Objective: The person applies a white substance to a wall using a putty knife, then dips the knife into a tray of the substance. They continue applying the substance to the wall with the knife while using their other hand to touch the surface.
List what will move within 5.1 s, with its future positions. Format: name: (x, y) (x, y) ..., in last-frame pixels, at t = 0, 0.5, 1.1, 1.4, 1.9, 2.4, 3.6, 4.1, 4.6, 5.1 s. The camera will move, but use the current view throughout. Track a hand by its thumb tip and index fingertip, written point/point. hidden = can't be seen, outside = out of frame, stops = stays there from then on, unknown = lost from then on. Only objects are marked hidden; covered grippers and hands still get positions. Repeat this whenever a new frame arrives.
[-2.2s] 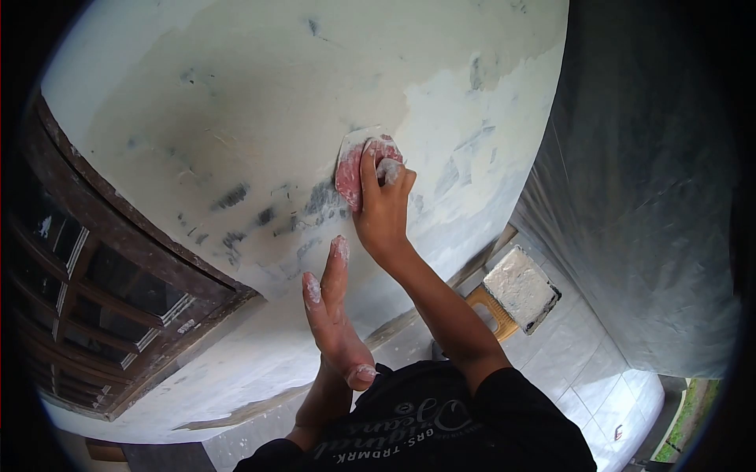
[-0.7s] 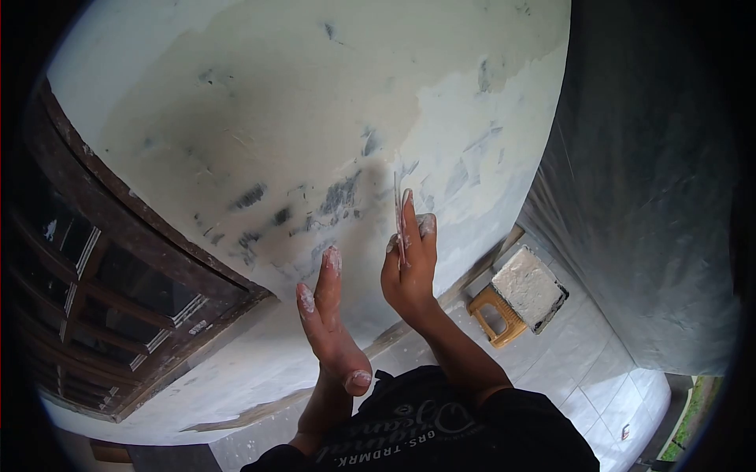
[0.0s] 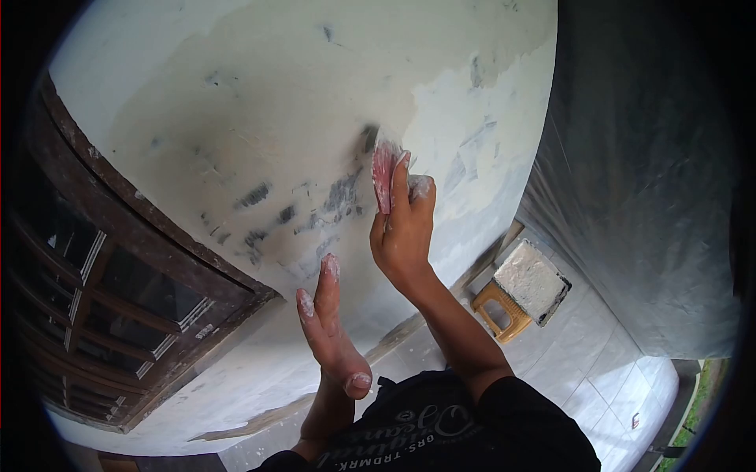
red putty knife: (387, 177) (347, 211) (355, 173) (359, 239) (368, 173) (398, 247) (410, 180) (366, 153) (377, 165) (390, 221)
left hand: (366, 394)/(290, 282) (359, 394)/(284, 291) (358, 407)/(279, 304) (369, 403)/(288, 299) (384, 402)/(304, 293) (392, 404)/(314, 293) (415, 351)/(324, 255) (350, 365)/(288, 267) (312, 378)/(263, 278) (324, 380)/(275, 274)
right hand: (391, 209)/(406, 156) (349, 247)/(353, 208) (357, 207)/(363, 163) (367, 263)/(373, 219) (376, 200)/(368, 162) (406, 271)/(402, 244) (415, 216)/(418, 175) (372, 190)/(364, 149) (386, 195)/(372, 165) (393, 251)/(390, 220)

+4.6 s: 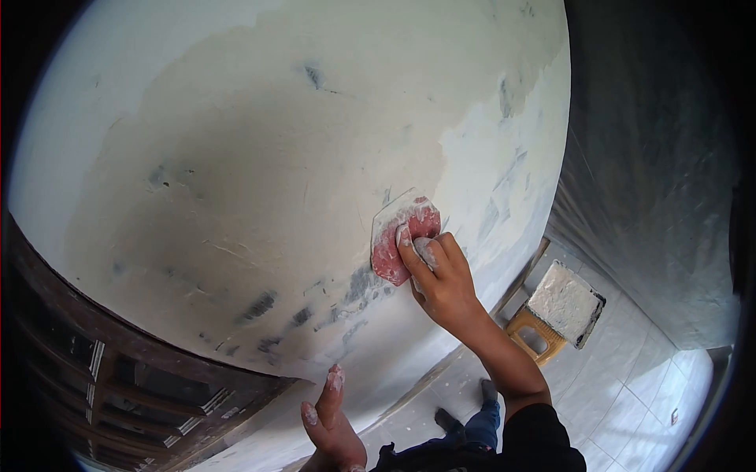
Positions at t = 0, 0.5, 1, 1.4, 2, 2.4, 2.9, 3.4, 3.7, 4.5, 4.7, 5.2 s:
red putty knife: (404, 235) (425, 294) (465, 292) (458, 262) (445, 204) (453, 196) (453, 200) (451, 229) (434, 235) (509, 210) (449, 173) (484, 194)
left hand: outside/(287, 398) outside/(301, 402) outside/(274, 416) outside/(286, 409) (449, 462)/(342, 368) (476, 453)/(373, 362) (487, 444)/(382, 353) (493, 436)/(392, 347) (491, 441)/(387, 354) (509, 429)/(418, 333) (514, 425)/(425, 329) (525, 382)/(420, 288)
right hand: (418, 268)/(398, 238) (430, 325)/(425, 297) (445, 334)/(475, 285) (450, 296)/(467, 245) (456, 241)/(446, 207) (465, 233)/(456, 197) (465, 233)/(454, 200) (466, 250)/(455, 222) (452, 251)/(440, 230) (513, 255)/(516, 203) (471, 213)/(460, 172) (490, 235)/(488, 193)

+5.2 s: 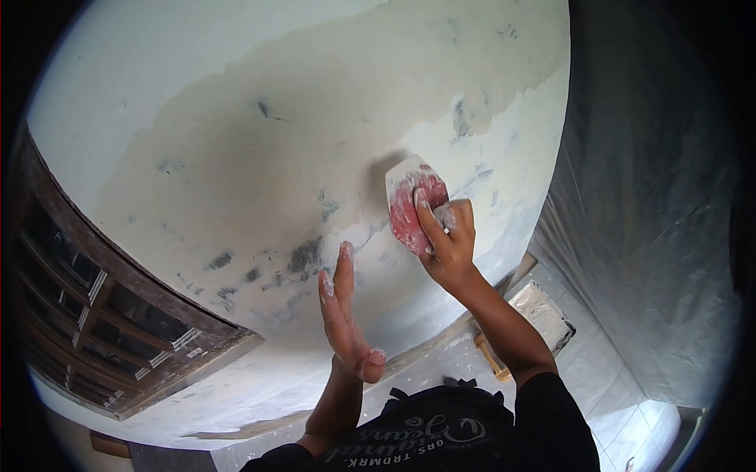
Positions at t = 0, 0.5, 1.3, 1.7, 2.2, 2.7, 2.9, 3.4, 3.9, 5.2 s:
red putty knife: (416, 203) (414, 235) (377, 192) (403, 218) (407, 219) (446, 276) (488, 288) (560, 294) (536, 316) (514, 315)
left hand: (381, 364)/(314, 266) (372, 303)/(321, 233) (370, 294)/(298, 226) (380, 328)/(313, 266) (377, 385)/(316, 345) (387, 393)/(333, 356) (426, 374)/(386, 334) (526, 298)/(509, 267) (519, 298)/(509, 279) (501, 316)/(497, 302)
right hand: (421, 240)/(413, 202) (424, 261)/(415, 228) (399, 221)/(380, 193) (415, 242)/(402, 214) (415, 238)/(403, 209) (449, 292)/(442, 280) (487, 303)/(482, 297) (564, 301)/(564, 291) (540, 321)/(540, 318) (517, 319)/(520, 317)

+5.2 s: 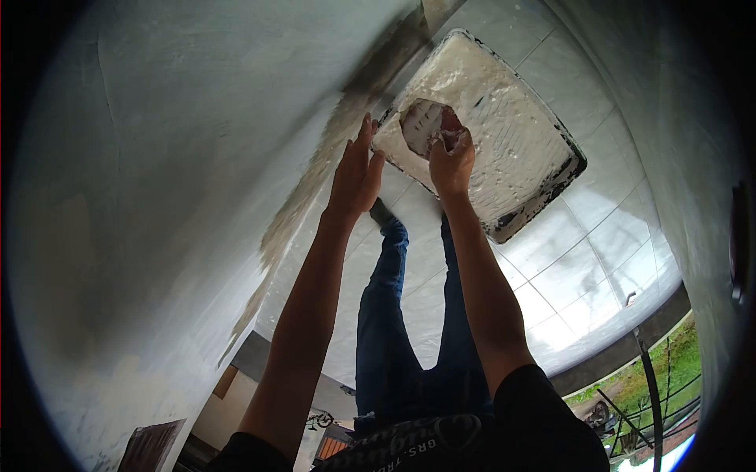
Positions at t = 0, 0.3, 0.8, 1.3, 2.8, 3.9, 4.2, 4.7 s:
red putty knife: (429, 127) (444, 105) (433, 103) (427, 114) outside hidden hidden hidden
left hand: (379, 154)/(363, 116) (395, 148)/(379, 108) (397, 145)/(377, 103) (394, 143)/(378, 105) outside outside outside outside
right hand: (438, 138)/(445, 129) (452, 112)/(460, 109) (441, 109)/(447, 105) (437, 123)/(443, 111) outside unknown

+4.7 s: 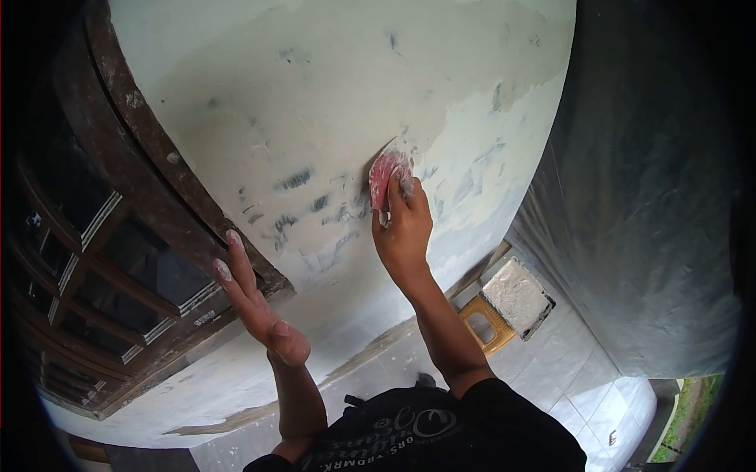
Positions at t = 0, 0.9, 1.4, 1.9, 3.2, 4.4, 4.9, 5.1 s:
red putty knife: (389, 177) (393, 177) (390, 218) (387, 173) (391, 170) (388, 184) (405, 173) (376, 230)
left hand: (282, 324)/(213, 255) (298, 335)/(220, 268) (324, 341)/(244, 266) (297, 355)/(212, 290) (320, 326)/(253, 260) (351, 182)/(376, 111) unknown
right hand: (385, 208)/(392, 174) (392, 206)/(400, 171) (389, 241)/(396, 206) (385, 205)/(393, 170) (393, 202)/(400, 165) (389, 217)/(396, 180) (399, 204)/(411, 167) (380, 247)/(389, 213)

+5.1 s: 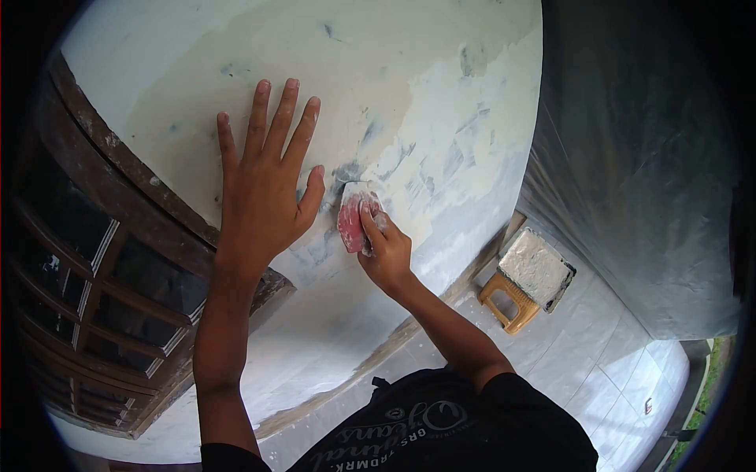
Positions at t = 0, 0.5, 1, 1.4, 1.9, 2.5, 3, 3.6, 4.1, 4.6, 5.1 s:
red putty knife: (357, 216) (349, 222) (344, 218) (367, 174) (364, 144) (347, 157) (366, 152) (405, 184) (394, 200) (386, 206) (382, 146)
right hand: (365, 232)/(365, 197) (359, 233)/(357, 199) (356, 238)/(349, 202) (369, 205)/(374, 166) (366, 185)/(373, 143) (356, 198)/(357, 155) (378, 181)/(370, 142) (411, 209)/(403, 175) (405, 215)/(396, 183) (397, 219)/(386, 192) (396, 174)/(386, 139)

